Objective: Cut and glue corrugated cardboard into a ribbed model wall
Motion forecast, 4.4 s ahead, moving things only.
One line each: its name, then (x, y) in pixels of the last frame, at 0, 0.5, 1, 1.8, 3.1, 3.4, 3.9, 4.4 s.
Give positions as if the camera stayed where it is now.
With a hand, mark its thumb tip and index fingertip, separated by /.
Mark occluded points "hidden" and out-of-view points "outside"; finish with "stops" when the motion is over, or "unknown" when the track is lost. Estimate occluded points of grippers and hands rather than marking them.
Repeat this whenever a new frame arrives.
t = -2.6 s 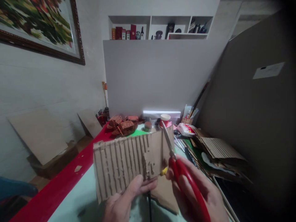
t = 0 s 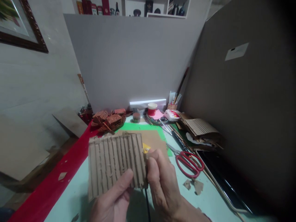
ribbed corrugated cardboard piece: (121, 163) (122, 162) (121, 163) (125, 160) (113, 152) (115, 156) (127, 159) (128, 165)
left hand: (128, 170)/(110, 150) (125, 168)/(112, 148) (123, 169)/(115, 148) (128, 165)/(125, 144) (121, 157)/(115, 144) (124, 161)/(116, 146) (130, 166)/(110, 147) (131, 169)/(115, 149)
right hand: (151, 161)/(146, 173) (153, 159)/(149, 173) (146, 162)/(149, 177) (153, 157)/(152, 177) (136, 179)/(137, 173) (141, 170)/(138, 184) (155, 158)/(155, 170) (155, 155)/(150, 158)

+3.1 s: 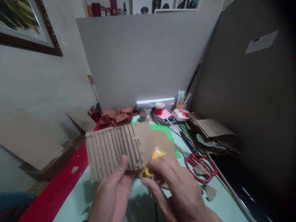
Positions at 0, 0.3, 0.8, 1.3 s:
ribbed corrugated cardboard piece: (121, 150) (123, 154) (135, 158) (136, 164)
left hand: (129, 156)/(123, 142) (132, 159)/(124, 144) (138, 166)/(118, 145) (139, 168)/(122, 147)
right hand: (145, 179)/(146, 173) (149, 170)/(146, 184) (164, 159)/(164, 171) (164, 156)/(159, 159)

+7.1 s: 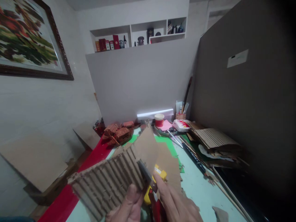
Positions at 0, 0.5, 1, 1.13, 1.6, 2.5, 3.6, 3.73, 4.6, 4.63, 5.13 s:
ribbed corrugated cardboard piece: (118, 176) (124, 175) (130, 174) (132, 174) (139, 170) (158, 195) outside outside outside outside outside
red-handled scissors: hidden hidden (166, 191) (168, 190) (185, 172) (192, 157) (195, 176) stops

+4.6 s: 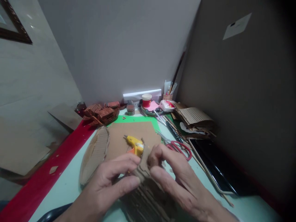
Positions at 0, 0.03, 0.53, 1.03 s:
ribbed corrugated cardboard piece: (146, 194) (146, 195) (145, 192) (147, 188)
left hand: (140, 175)/(144, 190) (141, 176)/(144, 192) (143, 182)/(152, 195) (142, 179)/(150, 191)
right hand: (149, 166)/(158, 176) (147, 169)/(157, 176) (149, 171)/(149, 182) (156, 159)/(153, 169)

